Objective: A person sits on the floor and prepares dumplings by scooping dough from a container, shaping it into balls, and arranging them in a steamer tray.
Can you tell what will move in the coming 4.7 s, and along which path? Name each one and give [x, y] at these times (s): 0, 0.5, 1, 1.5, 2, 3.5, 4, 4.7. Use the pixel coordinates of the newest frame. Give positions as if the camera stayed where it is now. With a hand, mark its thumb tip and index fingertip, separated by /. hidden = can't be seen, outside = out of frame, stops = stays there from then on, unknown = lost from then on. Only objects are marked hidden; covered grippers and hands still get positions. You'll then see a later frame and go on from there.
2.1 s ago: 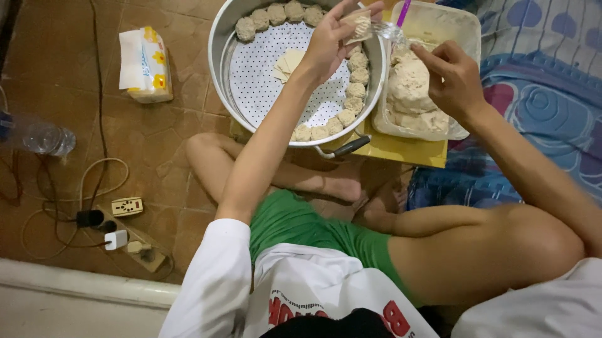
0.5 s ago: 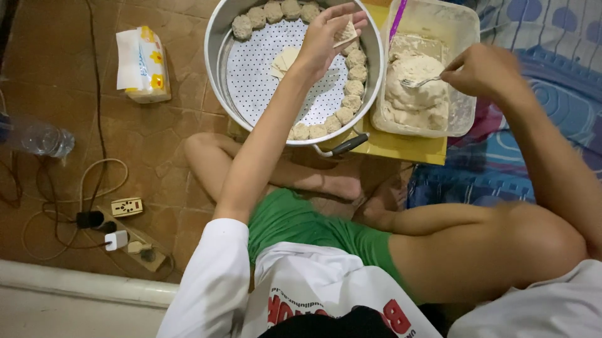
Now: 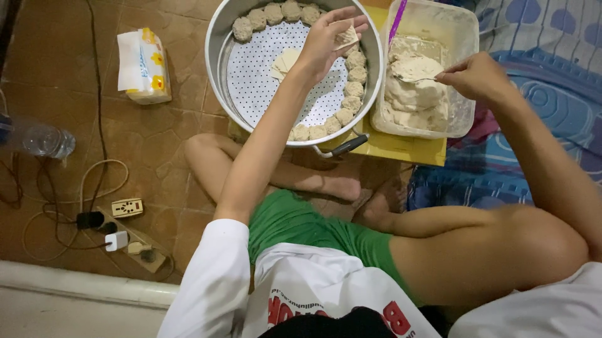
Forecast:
metal fork: [423, 79] [440, 26] [377, 45] [380, 41] [386, 32] [391, 32] [433, 80] [423, 75]
dumpling wrapper with filling: [345, 37] [344, 34] [349, 36] [348, 30] [346, 24] [345, 27] stops
left hand: [352, 21]/[357, 11] [341, 9]/[360, 12] [346, 13]/[364, 9] [349, 17]/[357, 1] [344, 22]/outside [343, 11]/outside [344, 23]/[352, 7] [348, 21]/[354, 5]
right hand: [435, 77]/[441, 80] [451, 34]/[450, 27] [398, 66]/[385, 51] [410, 61]/[393, 48] [417, 53]/[400, 38] [424, 48]/[402, 36] [445, 73]/[458, 74] [433, 71]/[439, 75]

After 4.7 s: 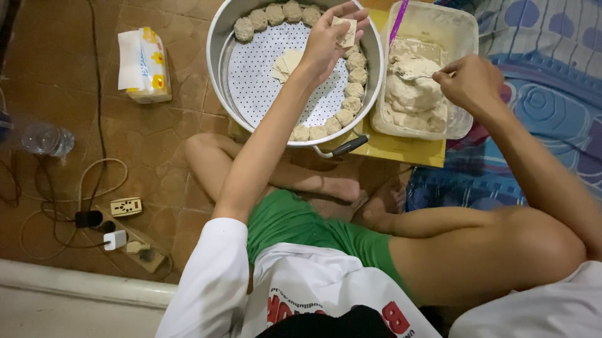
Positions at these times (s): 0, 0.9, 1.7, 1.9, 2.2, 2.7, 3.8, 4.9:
metal fork: [423, 77] [417, 25] [379, 42] [384, 42] [381, 46] [441, 8] [424, 72] [383, 29]
left hand: [350, 23]/[356, 7] [342, 7]/[357, 2] [349, 17]/outside [345, 19]/outside [352, 17]/outside [346, 14]/[360, 1] [353, 24]/[359, 3] [336, 2]/[364, 0]
right hand: [434, 73]/[439, 77] [434, 43]/[423, 42] [413, 64]/[391, 48] [419, 60]/[398, 48] [411, 69]/[393, 53] [465, 24]/[449, 14] [438, 70]/[447, 75] [412, 54]/[395, 36]

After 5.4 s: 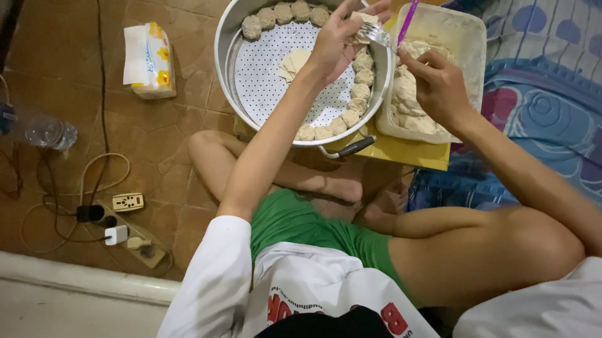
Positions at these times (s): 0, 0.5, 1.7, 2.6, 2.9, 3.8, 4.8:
metal fork: [388, 42] [391, 43] [401, 37] [399, 40] [464, 46] [438, 74] [447, 18]
left hand: [363, 14]/outside [358, 18]/outside [358, 24]/outside [358, 16]/outside [349, 13]/[357, 2] [357, 15]/[358, 4] outside
right hand: [417, 66]/[399, 51] [425, 64]/[406, 50] [437, 46]/[417, 42] [433, 57]/[414, 45] [486, 48]/[475, 44] [462, 77]/[460, 91] [464, 35]/[457, 26]

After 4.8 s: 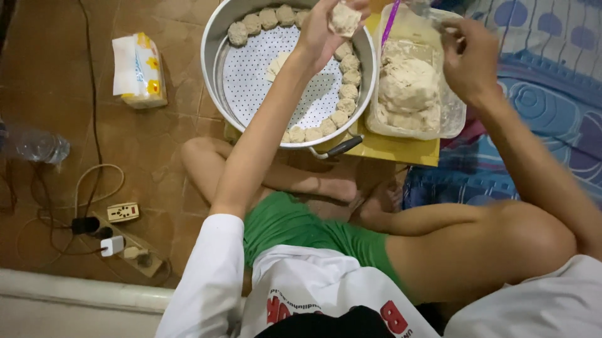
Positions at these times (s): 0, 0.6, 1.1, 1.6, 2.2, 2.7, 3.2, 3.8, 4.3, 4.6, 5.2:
metal fork: [428, 16] [378, 35] [390, 35] [389, 39] [398, 24] [391, 31] [393, 27] [393, 29] [389, 34] [426, 15] [432, 84]
dumpling wrapper with filling: [344, 20] [358, 21] [360, 20] [359, 22] [356, 17] [356, 15] [358, 17] [357, 18] [352, 19] [349, 24] [348, 26]
left hand: outside [356, 5]/outside [356, 14]/[362, 5] [354, 14]/[358, 6] [356, 13]/outside [353, 11]/outside [357, 14]/outside [354, 14]/outside [360, 13]/outside [357, 17]/[356, 7] [355, 14]/outside
right hand: [445, 33]/[438, 24] [402, 62]/[385, 42] [423, 60]/[403, 42] [422, 61]/[401, 44] [438, 45]/[412, 29] [432, 49]/[403, 36] [434, 49]/[405, 35] [438, 47]/[408, 35] [435, 46]/[404, 36] [439, 34]/[438, 21] [452, 74]/[458, 82]

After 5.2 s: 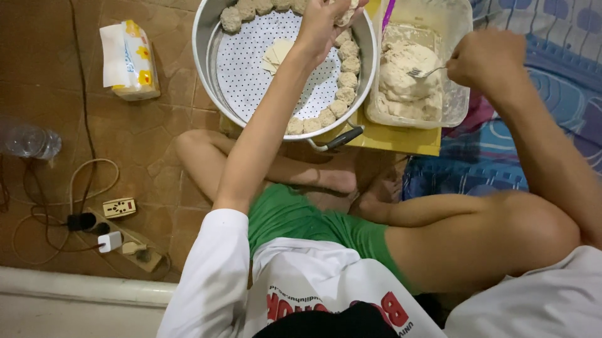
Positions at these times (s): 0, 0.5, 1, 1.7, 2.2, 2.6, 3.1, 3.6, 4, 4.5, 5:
metal fork: [433, 70] [426, 66] [443, 9] [376, 18] [389, 10] [382, 17] [387, 12] [387, 13] [385, 11] [379, 17] [382, 5]
dumpling wrapper with filling: [345, 10] [345, 9] [345, 9] [349, 6] [350, 4] [352, 5] [352, 6] [347, 2] outside outside [338, 1]
left hand: outside [352, 3]/outside outside outside outside outside outside outside outside outside outside
right hand: [454, 60]/[460, 68] [442, 59]/[451, 63] [453, 13]/[456, 11] [408, 49]/[391, 27] [423, 38]/[405, 18] [420, 44]/[399, 24] [426, 38]/[404, 19] [432, 32]/[405, 20] [424, 30]/[404, 16] [415, 37]/[396, 24] [416, 30]/[400, 12]

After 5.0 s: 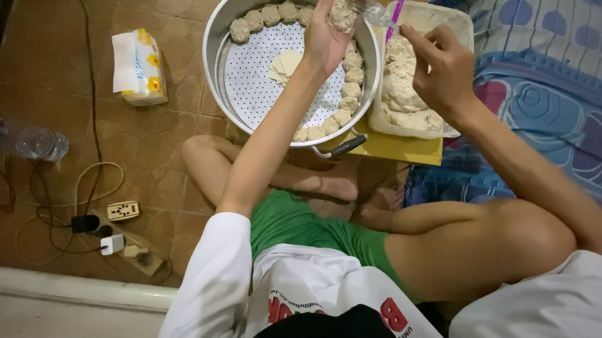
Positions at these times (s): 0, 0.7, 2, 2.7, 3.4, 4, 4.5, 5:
metal fork: [386, 20] [375, 36] [421, 76] [422, 22] [382, 32] [393, 21] [388, 27] [385, 26]
dumpling wrapper with filling: [343, 15] [341, 15] [346, 19] [347, 19] [354, 21] [351, 14] [349, 12] [342, 16]
left hand: outside [335, 1]/outside [350, 9]/outside outside [355, 9]/outside [347, 3]/outside [344, 1]/outside outside
right hand: [418, 44]/[403, 26] [410, 60]/[387, 41] [439, 72]/[441, 85] [439, 35]/[433, 26] [419, 53]/[394, 38] [433, 44]/[409, 28] [427, 50]/[404, 33] [432, 42]/[402, 32]

